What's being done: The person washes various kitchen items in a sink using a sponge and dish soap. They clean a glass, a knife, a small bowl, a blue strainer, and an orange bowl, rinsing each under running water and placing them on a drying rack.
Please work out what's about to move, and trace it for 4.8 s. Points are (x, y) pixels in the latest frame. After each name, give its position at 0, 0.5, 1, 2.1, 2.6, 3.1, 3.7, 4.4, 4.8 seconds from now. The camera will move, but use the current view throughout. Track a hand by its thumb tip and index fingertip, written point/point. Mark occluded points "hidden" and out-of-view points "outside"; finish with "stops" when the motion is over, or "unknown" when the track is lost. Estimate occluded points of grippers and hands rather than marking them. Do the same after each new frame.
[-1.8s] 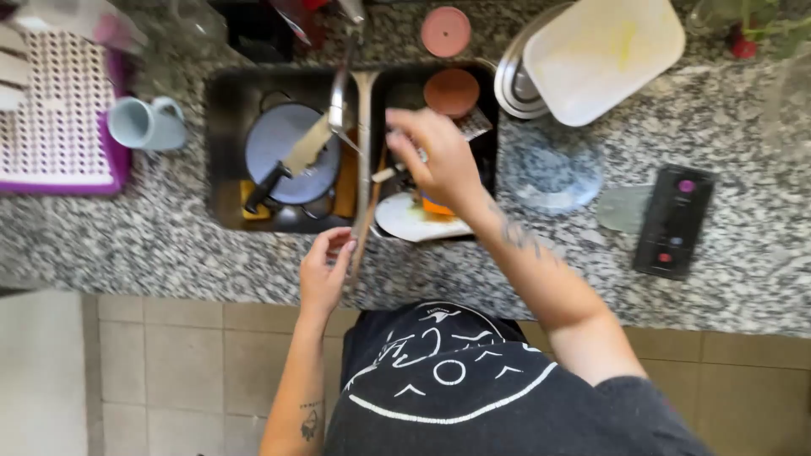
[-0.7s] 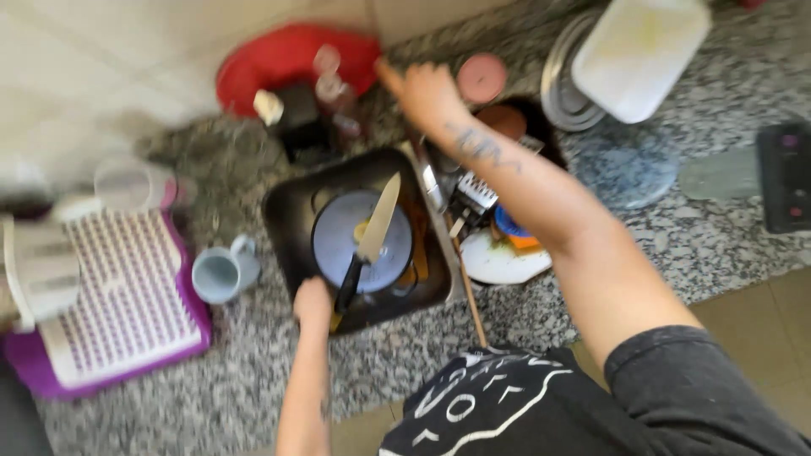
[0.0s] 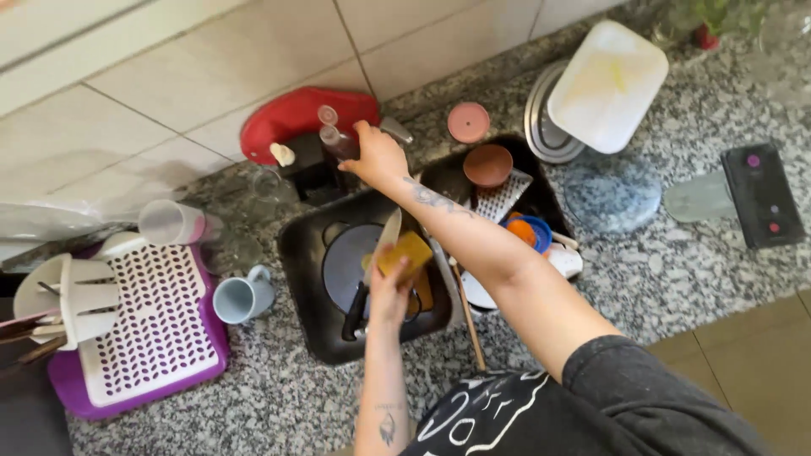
yellow sponge: (404, 256) (381, 277) (426, 300) (441, 305) (439, 301) (445, 275) (428, 234) (410, 235) (434, 210)
clear dish soap bottle: (342, 152) (359, 129) (426, 220) (444, 240) (456, 242) (517, 249) (431, 108) stops
left hand: (405, 259)/(390, 246) (359, 280)/(364, 269) (396, 300)/(404, 286) (418, 296)/(421, 281) (416, 292)/(425, 277) (421, 276)/(428, 265) (412, 238)/(409, 226) (398, 217)/(390, 214) (436, 242)/(416, 228)
right hand: (340, 167)/(358, 128) (343, 191)/(353, 176) (414, 270)/(419, 273) (434, 294)/(432, 294) (436, 293)/(438, 289) (543, 254)/(530, 243) (423, 121)/(433, 94) (399, 215)/(398, 202) (429, 201)/(432, 199)

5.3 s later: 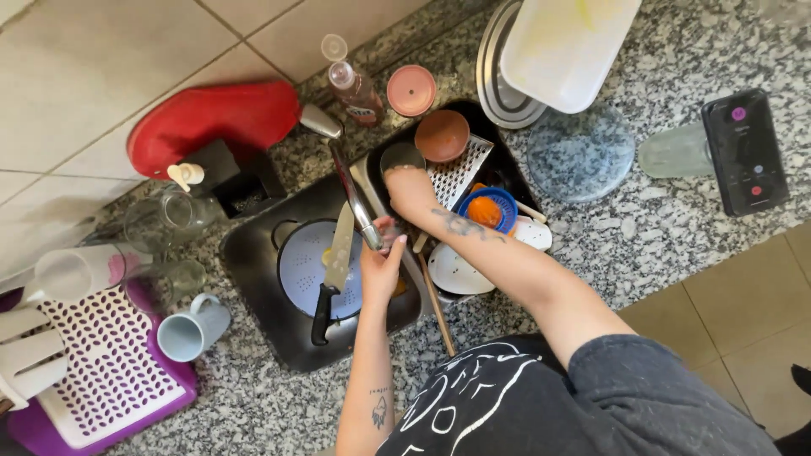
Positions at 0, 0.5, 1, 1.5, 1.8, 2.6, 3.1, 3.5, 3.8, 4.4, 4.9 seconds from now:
yellow sponge: (378, 225) (367, 256) (358, 266) (363, 272) (372, 249) (393, 192) (404, 173) stops
clear drinking glass: (402, 162) (386, 277) (383, 267) (394, 273) (408, 273) (391, 276) (394, 238) (375, 259) (379, 259) (376, 245) (370, 257)
left hand: (405, 236)/(388, 219) (384, 269)/(399, 258) (410, 274)/(359, 249) (427, 278)/(386, 249) (405, 258)/(412, 243) (366, 250)/(392, 249) (376, 231)/(366, 215) (350, 250)/(372, 249) (345, 272)/(362, 255) (329, 268)/(372, 265) (347, 256)/(358, 242)
right hand: (396, 190)/(395, 187) (370, 233)/(386, 246) (355, 253)/(368, 270) (356, 264)/(383, 271) (369, 236)/(405, 239) (392, 235)/(394, 233) (393, 280)/(377, 269) (386, 290)/(371, 277) (380, 289)/(384, 276) (378, 275)/(382, 266) (374, 252)/(369, 246)

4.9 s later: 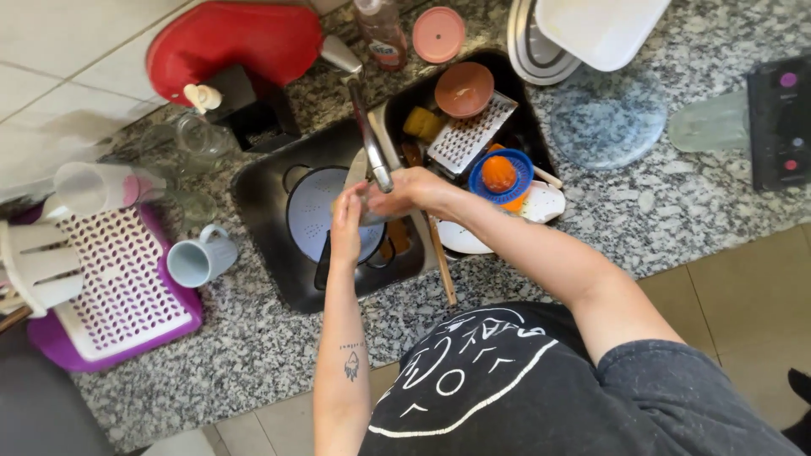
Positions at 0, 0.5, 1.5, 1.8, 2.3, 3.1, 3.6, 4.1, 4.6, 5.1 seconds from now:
clear drinking glass: (376, 203) (407, 184) (382, 194) (370, 213) (375, 221) (364, 214) (384, 196) (366, 203) (371, 194) (384, 200)
left hand: (354, 195)/(366, 185) (404, 160)/(404, 170) (346, 217)/(377, 213) (341, 197)/(368, 211) (347, 231)/(359, 212) (337, 207)/(370, 215) (352, 223)/(372, 223) (348, 203)/(344, 189) (352, 181)/(361, 176) (373, 177)/(385, 183)
right hand: (381, 198)/(376, 193) (391, 225)/(387, 213) (378, 228)/(383, 222) (372, 221)/(369, 217) (373, 234)/(370, 229) (373, 218)/(371, 218) (378, 225)/(381, 222) (369, 245)/(348, 209) (369, 219)/(359, 207) (383, 233)/(371, 215)

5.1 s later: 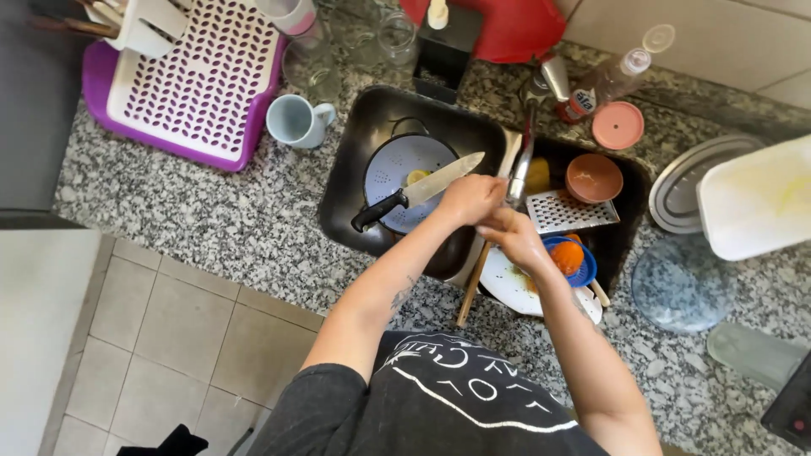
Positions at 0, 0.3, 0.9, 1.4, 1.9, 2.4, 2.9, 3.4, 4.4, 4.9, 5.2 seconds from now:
yellow sponge: (537, 175) (537, 175) (537, 175) (537, 175) (537, 175) (537, 175) (537, 175) (537, 175) (491, 187) (475, 204) (492, 205)
clear drinking glass: (497, 210) (481, 203) (492, 200) (473, 199) (369, 146) (190, 15) (223, 11) stops
clear drinking glass: (308, 68) (308, 68) (308, 68) (308, 68) (308, 68) (308, 68) (308, 68) (308, 68) (475, 201) (465, 202) (475, 219)
left hand: (510, 188)/(504, 199) (478, 175)/(473, 188) (459, 186)/(481, 202) (474, 188)/(457, 177) (408, 171)/(371, 116) (221, 23)/(170, 1) (239, 23)/(208, 11) (336, 97)/(308, 45) (485, 190)/(495, 201) (493, 249)/(475, 203) (530, 241)/(494, 202)
right hand: (476, 233)/(474, 212) (479, 231)/(468, 219) (477, 228)/(489, 227) (490, 212)/(494, 210) (498, 201)/(491, 205) (494, 213)/(489, 214) (501, 189)/(506, 186) (541, 192)/(546, 187) (482, 195)/(490, 201) (472, 177)/(474, 202) (514, 173)/(505, 181)

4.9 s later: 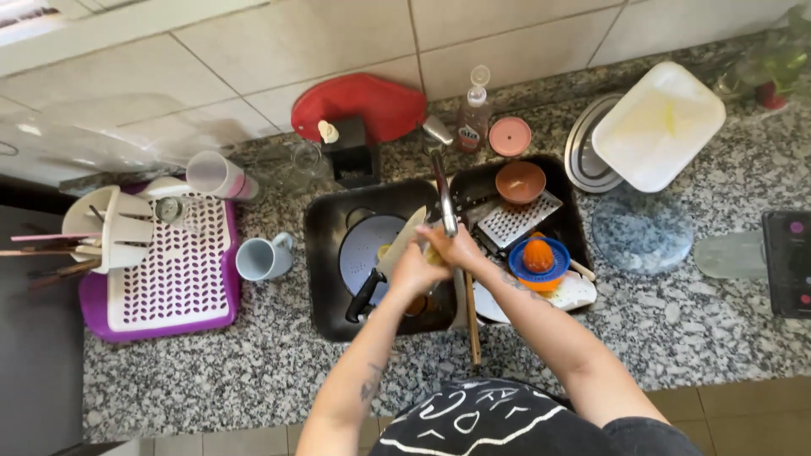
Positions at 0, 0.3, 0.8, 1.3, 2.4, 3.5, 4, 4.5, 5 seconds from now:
yellow sponge: (435, 251) (450, 245) (475, 235) stops
clear drinking glass: (428, 253) (442, 263) (446, 245) (424, 256) (434, 253) (436, 253) (441, 250) (427, 253) (447, 252)
left hand: (463, 280)/(432, 250) (481, 260)/(443, 243) (474, 222)/(463, 221) (431, 230)/(432, 243) (425, 231)/(434, 247) (415, 241)/(430, 237) (413, 235)/(444, 244) (429, 273)/(427, 245) (432, 237)/(438, 236)
right hand: (416, 232)/(431, 251) (449, 212)/(448, 221) (438, 254)/(433, 241) (435, 274)/(427, 256) (446, 272)/(437, 258) (435, 270)/(435, 266) (443, 272)/(449, 261) (433, 225)/(427, 239) (464, 256)/(452, 242)

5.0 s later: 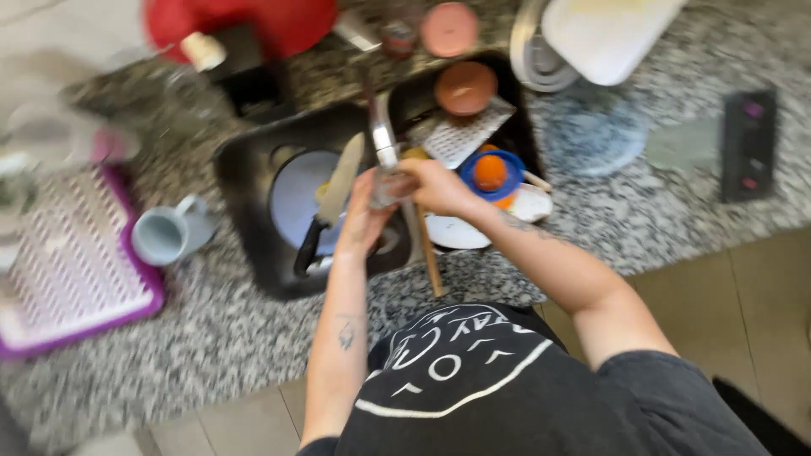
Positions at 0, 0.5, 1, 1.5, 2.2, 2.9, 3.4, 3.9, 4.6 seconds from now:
clear drinking glass: (392, 187) (381, 188) (382, 184) (383, 183) (382, 196) (240, 236) outside outside outside
chrome faucet spout: (379, 120) (379, 120) (379, 120) (379, 120) (379, 120) (359, 138) (314, 135) (328, 126) (328, 126)
left hand: (370, 176)/(378, 172) (351, 178)/(371, 190) (350, 174)/(379, 191) (361, 173)/(388, 194) (350, 197)/(371, 186) (274, 245)/(210, 217) (6, 258)/outside (9, 190)/outside (195, 151)/(128, 88)
right hand: (410, 193)/(394, 179) (389, 212)/(391, 200) (382, 206)/(396, 202) (387, 209)/(396, 201) (390, 206)/(385, 196) (370, 191)/(367, 153) (307, 200)/(314, 162) (347, 186)/(348, 164) (414, 177)/(420, 155)

